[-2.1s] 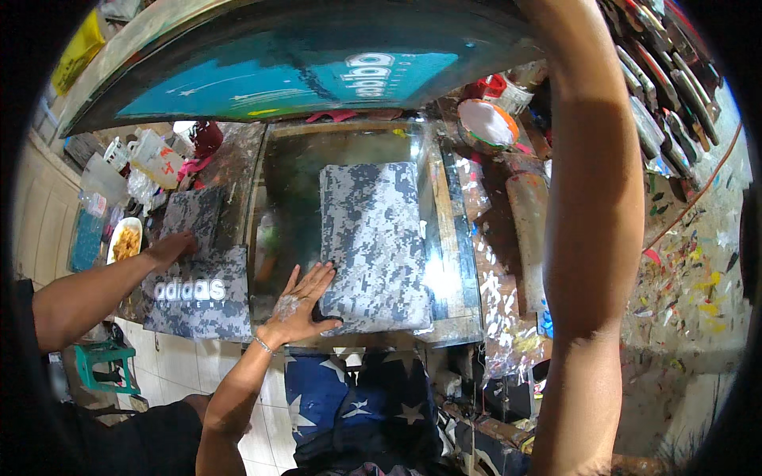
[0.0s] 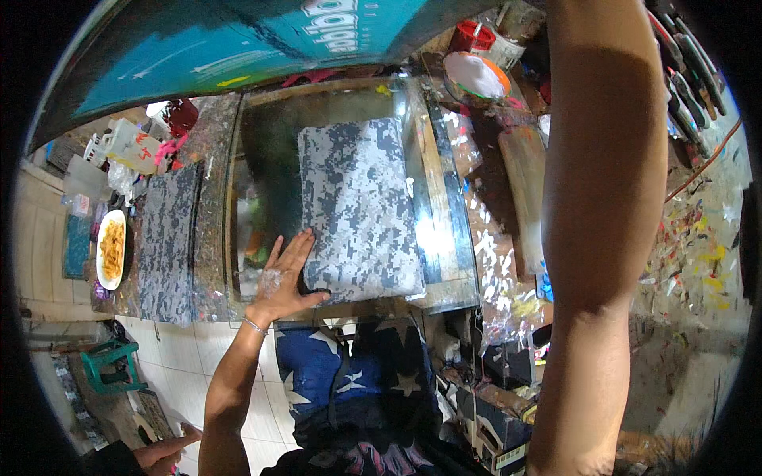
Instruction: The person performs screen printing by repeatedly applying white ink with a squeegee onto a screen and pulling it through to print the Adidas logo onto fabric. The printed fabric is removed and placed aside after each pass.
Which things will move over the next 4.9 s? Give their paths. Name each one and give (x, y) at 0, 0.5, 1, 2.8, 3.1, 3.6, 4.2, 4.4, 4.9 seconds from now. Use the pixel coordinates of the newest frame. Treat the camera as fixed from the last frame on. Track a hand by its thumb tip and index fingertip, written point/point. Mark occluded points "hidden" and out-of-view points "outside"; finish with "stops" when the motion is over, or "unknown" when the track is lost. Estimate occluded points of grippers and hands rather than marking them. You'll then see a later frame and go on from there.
wooden screen printing frame with teal mesh: hidden (242, 25) (230, 32) (307, 206) stops
small wooden squeegee: hidden hidden hidden (358, 119) (357, 125) (376, 279) (376, 288) (366, 185) (356, 135)
left hand: (325, 295)/(312, 236) (329, 294)/(313, 236) (330, 292)/(312, 232) (304, 349)/(294, 326) (303, 347)/(291, 326) (304, 333)/(292, 311) (305, 335)/(292, 315) (304, 338)/(291, 320) (303, 346)/(290, 328)

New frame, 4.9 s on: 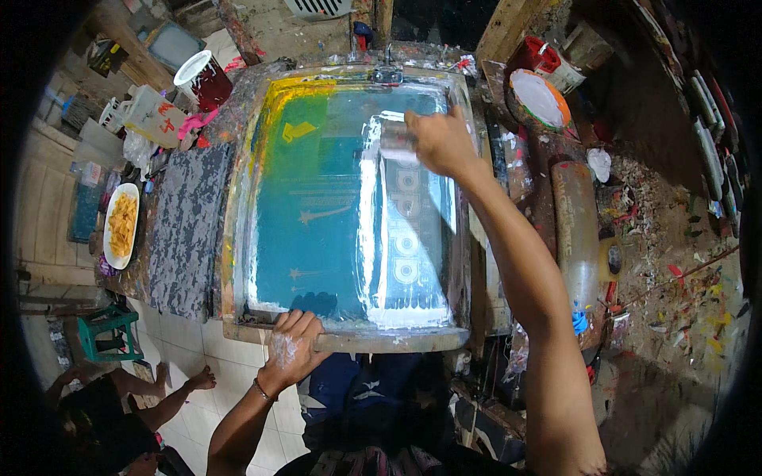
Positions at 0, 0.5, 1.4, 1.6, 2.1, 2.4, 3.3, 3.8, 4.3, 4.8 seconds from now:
wooden screen printing frame with teal mesh: (348, 205) (348, 204) (337, 41) (341, 35) (291, 28) (303, 24) (396, 4) (396, 28) (397, 57) (346, 216)
small wooden squeegee: (412, 140) (418, 305) hidden hidden hidden hidden hidden hidden hidden (417, 301)
grey camouflage fabric piece: hidden hidden (416, 253) (418, 265) (227, 279) (185, 273) (208, 362) (208, 362) hidden hidden
left hand: (327, 355)/(318, 337) (332, 341)/(319, 324) (391, 319)/(399, 300) (387, 313)/(392, 300) (166, 250)/(167, 232) (119, 243)/(109, 234) (356, 305)/(354, 239) (354, 306)/(353, 240) (345, 284)/(305, 220) (333, 346)/(325, 324)
right hand: (419, 138)/(412, 130) (423, 318)/(421, 301) unknown

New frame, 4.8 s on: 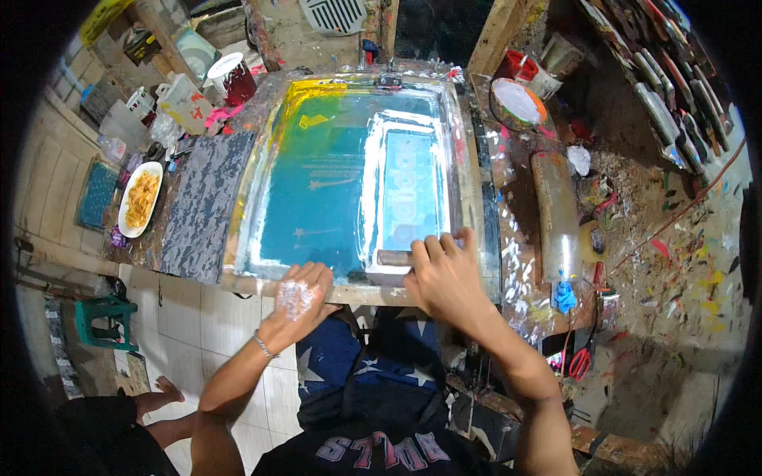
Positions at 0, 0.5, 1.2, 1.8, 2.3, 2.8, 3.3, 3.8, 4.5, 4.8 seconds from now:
small wooden squeegee: (411, 258) (410, 282) (413, 115) (410, 270) (414, 256) (423, 144) (426, 179) (420, 261) (417, 123) (394, 132)
left hand: (333, 309)/(327, 282) (340, 312)/(331, 289) (336, 327)/(328, 301) (338, 318)/(329, 297) (342, 310)/(329, 290) (338, 319)/(328, 298) (337, 320)/(326, 299) (340, 312)/(329, 291) (338, 322)/(329, 301) (335, 327)/(330, 301)
right hand: (412, 273)/(422, 253) (423, 280)/(417, 267) (419, 112)/(414, 107) (418, 269)/(414, 257) (425, 258)/(421, 248) (426, 146)/(424, 138) (435, 189)/(432, 178) (431, 267)/(426, 256) (420, 124)/(420, 116) (396, 135)/(390, 126)

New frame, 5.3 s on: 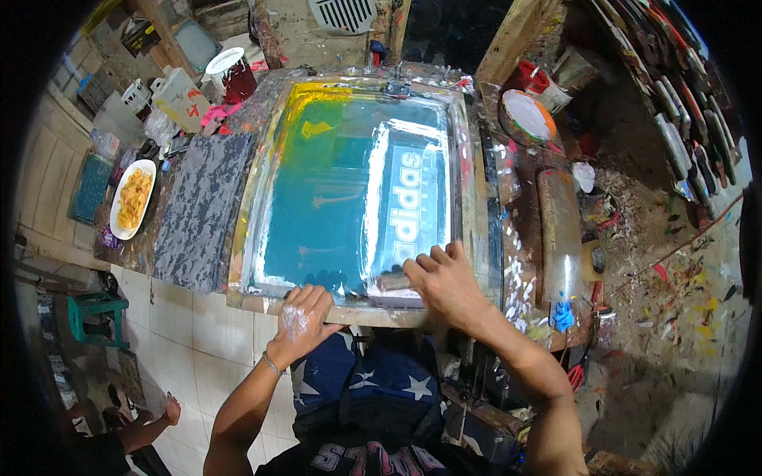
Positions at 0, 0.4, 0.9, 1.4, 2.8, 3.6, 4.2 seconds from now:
wooden screen printing frame with teal mesh: (355, 196) (356, 196) (357, 198) (358, 199) (399, 39) (389, 43) (338, 27)
small wooden squeegee: (410, 280) (414, 279) (418, 164) (416, 148) hidden hidden hidden
grey camouflage fabric piece: hidden hidden hidden hidden (404, 215) (408, 216) (352, 210)
left hand: (337, 327)/(327, 307) (339, 324)/(327, 303) (334, 333)/(325, 310) (333, 338)/(324, 315) (388, 305)/(392, 288) (379, 291)/(380, 284) (261, 244)/(271, 241)
right hand: (422, 279)/(413, 269) (427, 286)/(421, 273) (423, 168)/(417, 158) (422, 152)/(415, 145) outside/(560, 8) outside/(546, 1) outside

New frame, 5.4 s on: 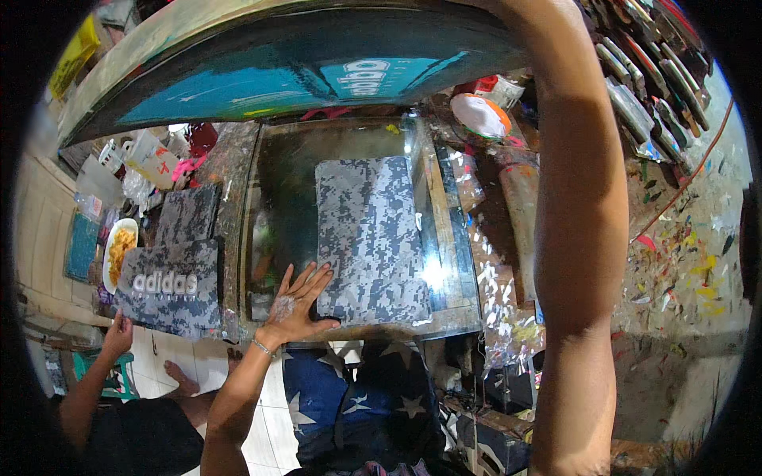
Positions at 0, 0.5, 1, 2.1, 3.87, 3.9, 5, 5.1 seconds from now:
wooden screen printing frame with teal mesh: (298, 77) (299, 95) (302, 113) (319, 233) stops
small wooden squeegee: hidden hidden hidden (383, 291) (388, 299) stops
left hand: (338, 326)/(330, 271) (333, 322)/(326, 269) (286, 284)/(191, 229) (319, 360)/(311, 337) stops

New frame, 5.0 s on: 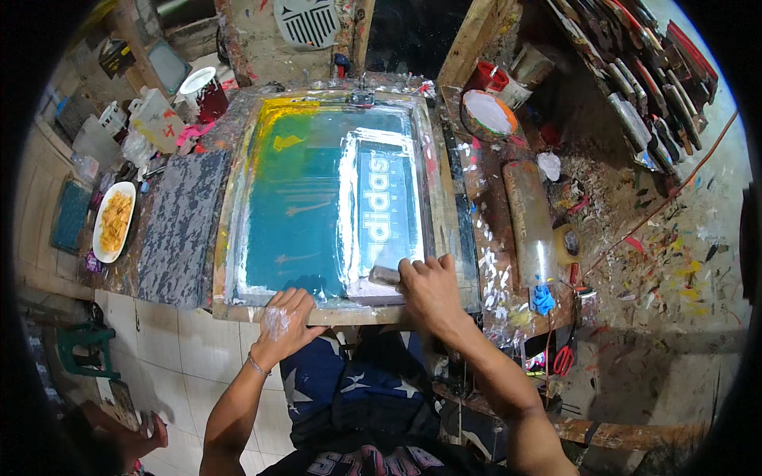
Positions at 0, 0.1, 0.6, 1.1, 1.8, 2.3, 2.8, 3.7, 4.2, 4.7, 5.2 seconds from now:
wooden screen printing frame with teal mesh: (331, 205) (330, 203) (325, 203) (325, 206) (326, 206) (327, 205) (328, 209) (328, 206) (332, 63) (315, 61) (302, 61)
small wooden squeegee: (401, 277) (399, 274) (400, 224) (371, 150) (389, 269) (389, 268) (384, 132) (393, 276) hidden hidden hidden
grey camouflage fabric piece: (383, 218) (383, 218) (383, 218) (383, 218) (383, 218) (383, 218) (383, 218) (383, 218) (383, 218) (375, 220) (276, 235)
left hand: (321, 330)/(308, 311) (322, 330)/(309, 310) (324, 330)/(311, 310) (321, 339)/(310, 315) (322, 328)/(308, 307) (321, 332)/(309, 312) (319, 339)/(309, 319) (320, 323)/(303, 297) (363, 277)/(366, 256) (366, 313)/(374, 295) (183, 235)/(191, 233)
right hand: (406, 283)/(406, 273) (405, 279)/(406, 269) (406, 224)/(404, 216) (366, 158)/(367, 144) (400, 269)/(395, 263) (397, 267)/(388, 255) (388, 133)/(382, 127) (393, 291)/(407, 268) outside/(491, 14) unknown

